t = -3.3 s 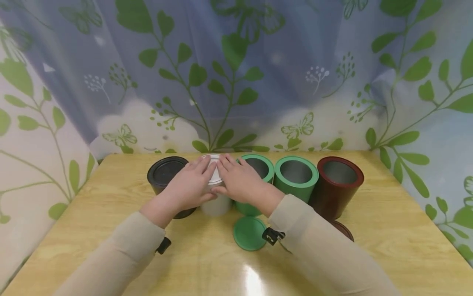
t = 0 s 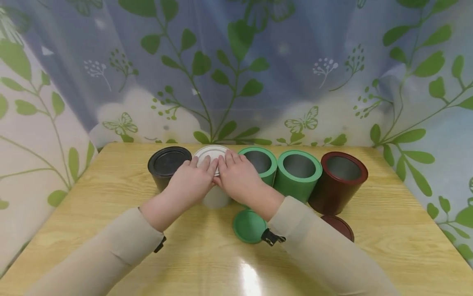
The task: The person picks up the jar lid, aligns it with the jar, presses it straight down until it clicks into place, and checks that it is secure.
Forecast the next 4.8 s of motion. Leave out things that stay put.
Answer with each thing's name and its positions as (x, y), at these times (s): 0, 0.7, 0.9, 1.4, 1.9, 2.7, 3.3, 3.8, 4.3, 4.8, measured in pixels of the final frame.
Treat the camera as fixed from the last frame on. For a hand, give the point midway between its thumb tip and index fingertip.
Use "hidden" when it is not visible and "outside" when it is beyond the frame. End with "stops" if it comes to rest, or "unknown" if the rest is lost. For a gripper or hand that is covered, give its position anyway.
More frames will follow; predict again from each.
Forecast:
left hand: (218, 170) (217, 172) (216, 176) (215, 189) (227, 207) (243, 224) (248, 225) (252, 227) (250, 226) (250, 221)
right hand: (218, 166) (218, 168) (222, 170) (237, 182) (253, 194) (264, 220) (257, 224) (255, 227) (256, 223) (257, 220)

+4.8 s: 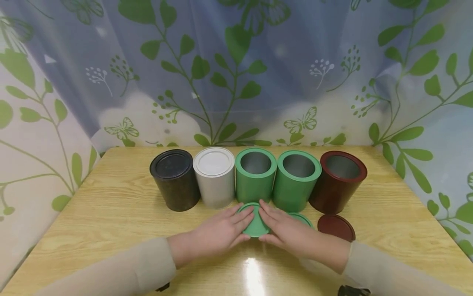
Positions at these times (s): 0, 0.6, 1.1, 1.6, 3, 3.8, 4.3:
green round jar lid: (254, 220) (254, 217) (254, 214) (253, 212) (257, 190) (257, 177) (257, 172)
left hand: (251, 221) (251, 219) (250, 217) (249, 215) (253, 195) (255, 182) (255, 177)
right hand: (258, 220) (257, 217) (257, 215) (256, 213) (260, 193) (260, 180) unknown

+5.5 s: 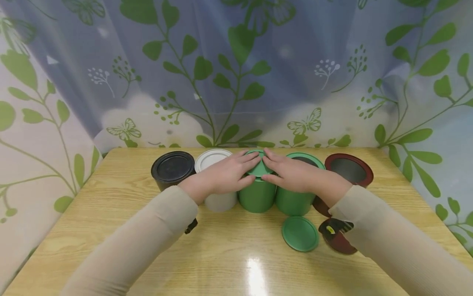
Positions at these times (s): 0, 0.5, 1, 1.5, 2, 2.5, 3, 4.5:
left hand: (257, 166) (259, 166) (262, 165) (262, 165) (260, 165) (260, 171) (259, 173) (257, 176)

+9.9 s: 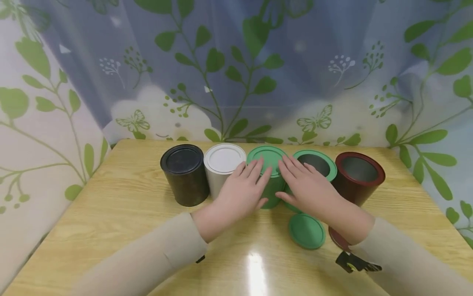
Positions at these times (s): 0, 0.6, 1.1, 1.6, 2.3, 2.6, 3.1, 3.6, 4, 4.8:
green round jar lid: (307, 231) (307, 231) (307, 231) (308, 234) (305, 235) (301, 235) (300, 224) (303, 206) (307, 187) (312, 165)
left hand: (268, 182) (279, 226) (292, 232) (299, 231) (298, 235) (296, 236) (295, 228) (299, 213) (304, 195) (308, 174)
right hand: (276, 178) (290, 206) (305, 225) (305, 233) (300, 234) (299, 233) (301, 227) (304, 210) (308, 193) (311, 170)

